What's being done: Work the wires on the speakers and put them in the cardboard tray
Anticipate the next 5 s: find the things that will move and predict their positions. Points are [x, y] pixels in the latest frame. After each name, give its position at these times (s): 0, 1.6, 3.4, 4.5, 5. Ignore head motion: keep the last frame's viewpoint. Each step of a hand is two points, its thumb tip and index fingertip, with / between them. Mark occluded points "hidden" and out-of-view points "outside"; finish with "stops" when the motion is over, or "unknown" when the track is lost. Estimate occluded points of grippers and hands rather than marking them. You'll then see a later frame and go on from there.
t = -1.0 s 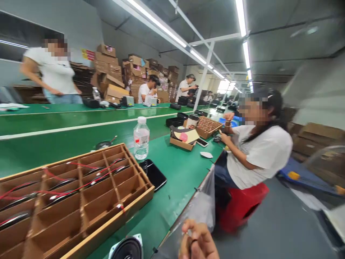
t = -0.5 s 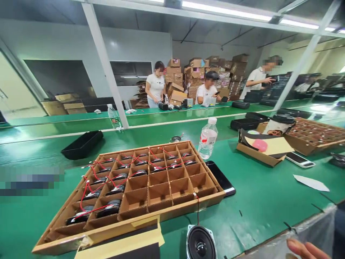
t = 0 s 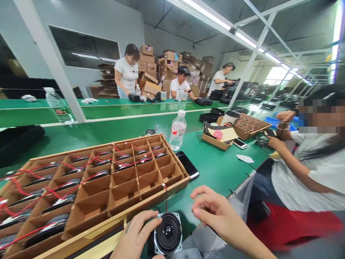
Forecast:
thin black foam strip: [202, 224] [198, 214] [200, 247] [202, 222] [199, 246]
left hand: [161, 251]/[161, 219] [166, 254]/[169, 215] [171, 233]/[175, 205] [158, 244]/[169, 211] [158, 244]/[174, 215]
right hand: [192, 212]/[193, 217] [230, 218]/[226, 221] outside [235, 237]/[233, 235] unknown

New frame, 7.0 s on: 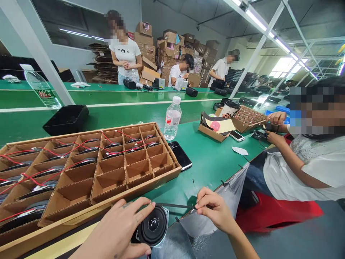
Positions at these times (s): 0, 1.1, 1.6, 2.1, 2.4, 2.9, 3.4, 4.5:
thin black foam strip: [175, 206] [177, 231] [174, 217] [170, 204] [171, 200] [168, 198] [171, 206] [173, 225]
left hand: [141, 247]/[155, 205] [145, 245]/[165, 207] unknown
right hand: [195, 209]/[194, 209] outside/[186, 258] unknown

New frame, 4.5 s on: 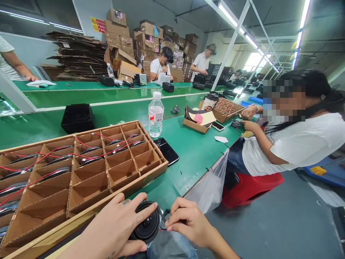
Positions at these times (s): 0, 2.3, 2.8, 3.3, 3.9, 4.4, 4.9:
black speaker with metal frame and red wire: [146, 221] [21, 130] [25, 134] [27, 137] stops
black speaker with metal frame and red wire: [61, 148] [61, 148] [61, 148] [56, 153] [56, 153] [56, 211] [131, 229]
thin black foam strip: hidden hidden hidden hidden outside [88, 257] [157, 235]
left hand: [138, 245]/[157, 205] [52, 144]/[18, 136] unknown

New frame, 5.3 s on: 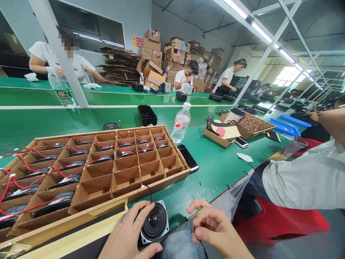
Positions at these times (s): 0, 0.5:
black speaker with metal frame and red wire: [154, 221] [157, 234]
left hand: [154, 236]/[153, 207] [147, 256]/[157, 210]
right hand: [193, 232]/[195, 226] [167, 214]/[166, 217]

